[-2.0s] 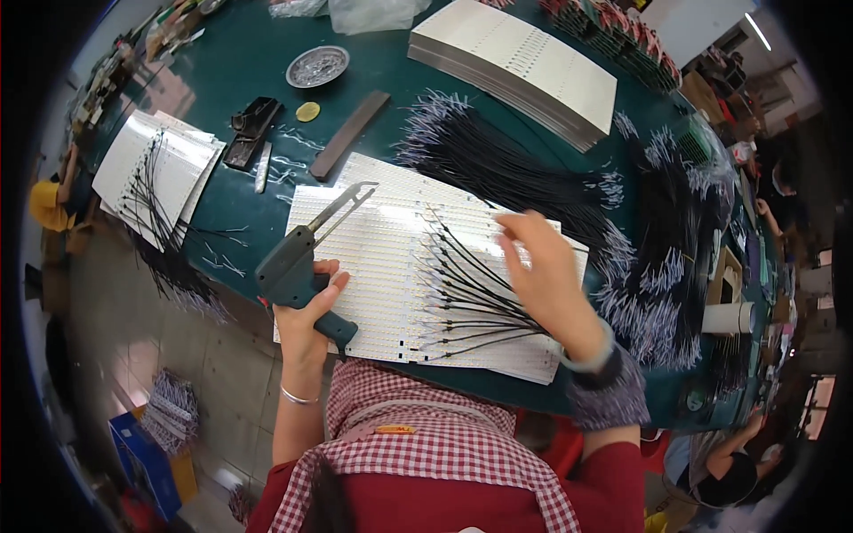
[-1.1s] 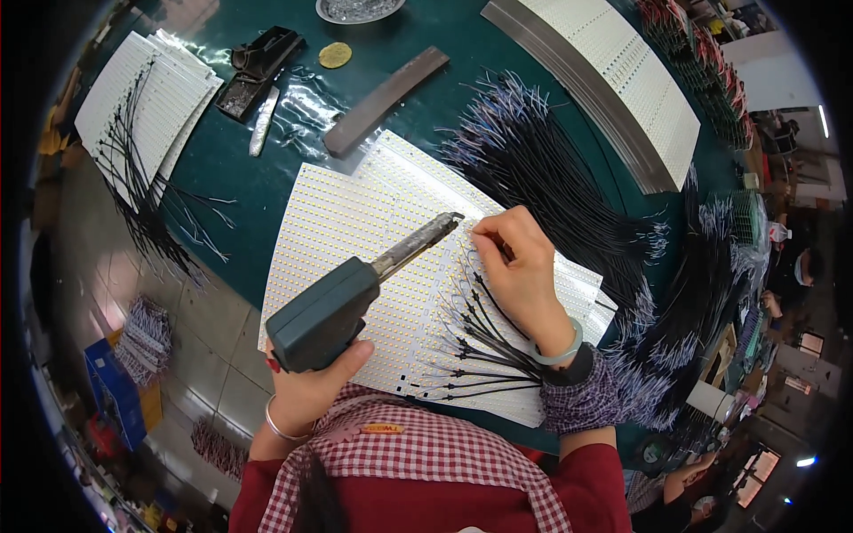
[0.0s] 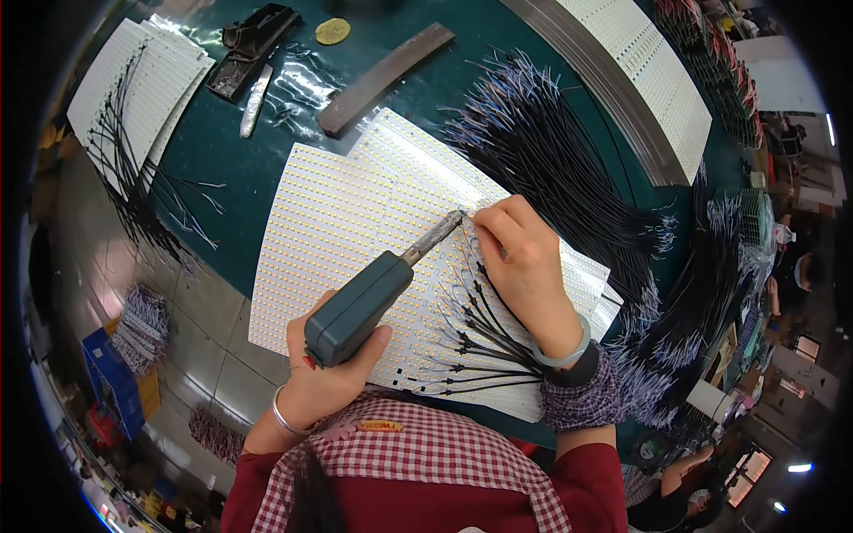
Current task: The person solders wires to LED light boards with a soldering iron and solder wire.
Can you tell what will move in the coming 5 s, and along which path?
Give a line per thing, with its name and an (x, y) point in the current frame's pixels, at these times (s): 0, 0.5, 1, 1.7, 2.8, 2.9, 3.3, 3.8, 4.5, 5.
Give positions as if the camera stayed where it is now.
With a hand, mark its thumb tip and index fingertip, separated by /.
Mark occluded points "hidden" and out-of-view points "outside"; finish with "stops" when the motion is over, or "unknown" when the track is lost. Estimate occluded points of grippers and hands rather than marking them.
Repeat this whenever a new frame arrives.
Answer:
dark green soldering gun: (365, 301) (368, 303) (341, 307) (332, 312) (363, 316) (364, 316) (358, 319) (340, 325) (340, 324) (347, 324)
left hand: (386, 332)/(375, 308) (387, 333)/(380, 316) (371, 348)/(355, 314) (364, 349)/(349, 315) (382, 345)/(373, 324) (383, 345)/(374, 326) (380, 347)/(371, 327) (368, 354)/(357, 335) (367, 361)/(351, 328) (371, 359)/(357, 332)
right hand: (479, 225)/(479, 221) (480, 229)/(479, 221) (482, 228)/(480, 220) (480, 239)/(484, 234) (476, 243)/(478, 238) (476, 243)/(478, 238) (477, 237)/(479, 234) (483, 240)/(484, 235) (474, 256)/(479, 250) (471, 251)/(473, 250)

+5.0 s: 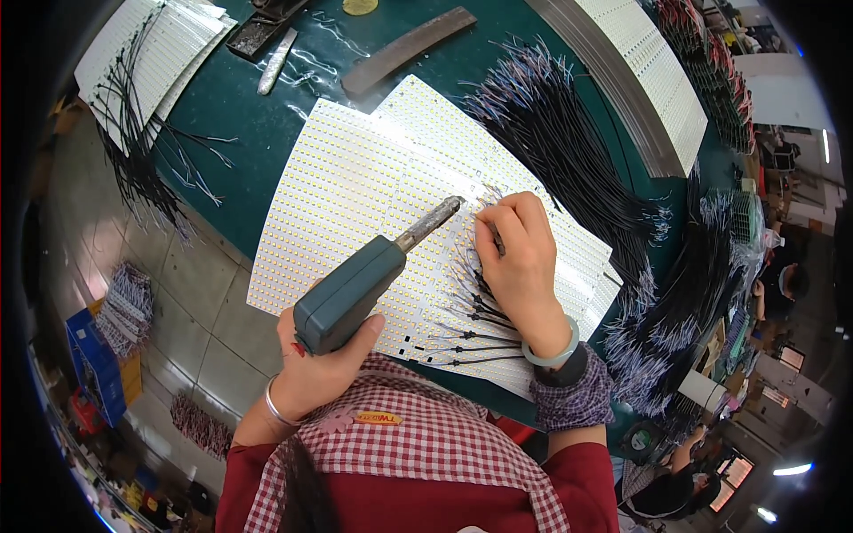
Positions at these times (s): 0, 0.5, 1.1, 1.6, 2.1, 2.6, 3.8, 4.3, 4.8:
dark green soldering gun: (356, 286) (366, 291) (368, 292) (343, 298) (341, 301) (356, 302) (346, 308) (342, 311) (356, 316)
left hand: (380, 325)/(366, 296) (382, 327)/(372, 303) (385, 321)/(375, 306) (369, 331)/(356, 311) (368, 334)/(356, 314) (374, 335)/(359, 307) (370, 342)/(358, 319) (367, 347)/(359, 334) (370, 345)/(366, 327)
right hand: (483, 220)/(487, 217) (484, 218)/(485, 215) (482, 218)/(485, 215) (481, 221)/(485, 214) (476, 236)/(480, 231) (476, 235)/(478, 232) (476, 230)/(479, 228) (469, 249)/(473, 243) (471, 245)/(475, 244)

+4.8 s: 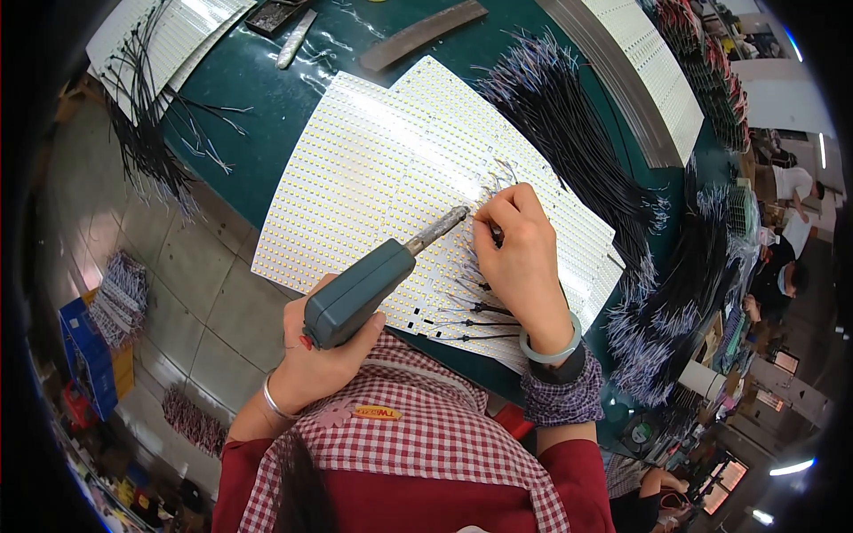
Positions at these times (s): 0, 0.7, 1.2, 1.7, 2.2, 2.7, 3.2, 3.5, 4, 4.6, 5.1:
dark green soldering gun: (365, 286) (357, 291) (344, 288) (339, 288) (355, 300) (366, 305) (349, 304) (341, 304) (352, 314) (358, 320) (342, 321)
left hand: (379, 316)/(375, 298) (375, 319)/(368, 303) (370, 323)/(362, 311) (364, 321)/(356, 308) (371, 329)/(366, 311) (374, 331)/(368, 320) (365, 335)/(360, 314) (365, 335)/(356, 317) (364, 343)/(361, 324) (367, 344)/(362, 331) (360, 350)/(357, 330)
right hand: (481, 220)/(485, 219) (482, 222)/(484, 218) (508, 221)/(510, 217) (486, 240)/(492, 232) (479, 235)/(483, 232) (481, 236)/(483, 231) (482, 237)/(483, 232) (478, 248)/(485, 242) (474, 247)/(479, 243) stops

